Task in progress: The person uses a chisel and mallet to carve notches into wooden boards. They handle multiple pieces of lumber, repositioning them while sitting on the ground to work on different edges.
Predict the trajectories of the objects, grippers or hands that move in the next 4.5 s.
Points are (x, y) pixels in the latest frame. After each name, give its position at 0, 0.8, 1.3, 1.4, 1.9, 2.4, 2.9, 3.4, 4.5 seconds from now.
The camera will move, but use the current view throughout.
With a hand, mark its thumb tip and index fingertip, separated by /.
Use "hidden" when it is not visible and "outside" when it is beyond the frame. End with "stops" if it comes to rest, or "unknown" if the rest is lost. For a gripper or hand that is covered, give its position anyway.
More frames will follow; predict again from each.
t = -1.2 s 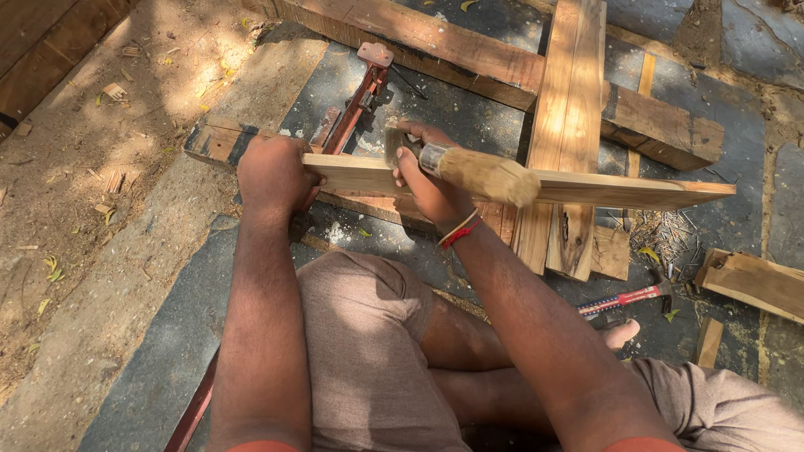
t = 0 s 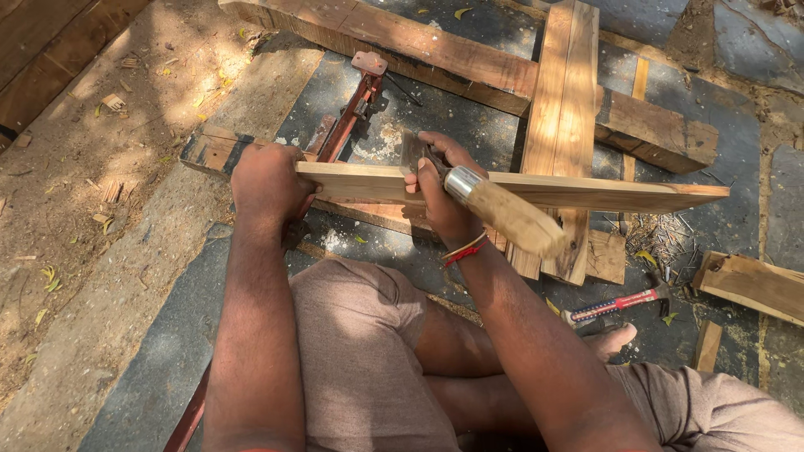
wide chisel with wooden handle: (477, 196) (483, 171) (510, 164) (523, 161) (577, 207) (579, 217) (474, 179) (479, 142) (453, 165)
right hand: (419, 161)/(416, 136) (425, 161)/(421, 137) (446, 147)/(440, 132) (464, 142)/(449, 141) (534, 204)/(511, 147) (505, 218)/(484, 150) (412, 169)/(410, 138) (411, 153)/(409, 130) (397, 150)/(397, 128)

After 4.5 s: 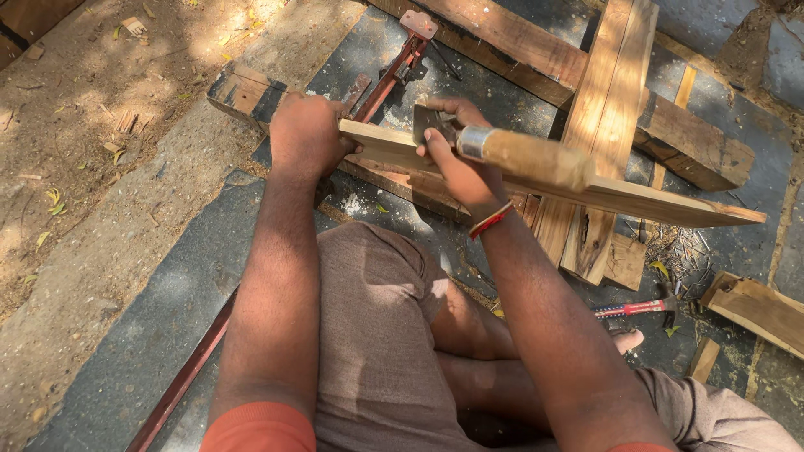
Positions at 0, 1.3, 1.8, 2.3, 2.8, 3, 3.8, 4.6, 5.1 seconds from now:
wide chisel with wooden handle: (495, 147) hidden (453, 126) (523, 194) (521, 201) (536, 199) (528, 197) (472, 298) (455, 293)
long pale wooden board: (534, 180) (431, 152) (439, 158) (522, 186) (519, 189) (515, 182) (504, 187) (516, 188) (487, 166)
left hand: (355, 150)/(341, 118) (381, 152)/(374, 129) (375, 156)/(365, 131) (350, 160)/(333, 131) (348, 161)/(331, 131) (346, 163)/(328, 129) (338, 153)/(329, 116) (373, 153)/(373, 95) (395, 192)/(403, 143)

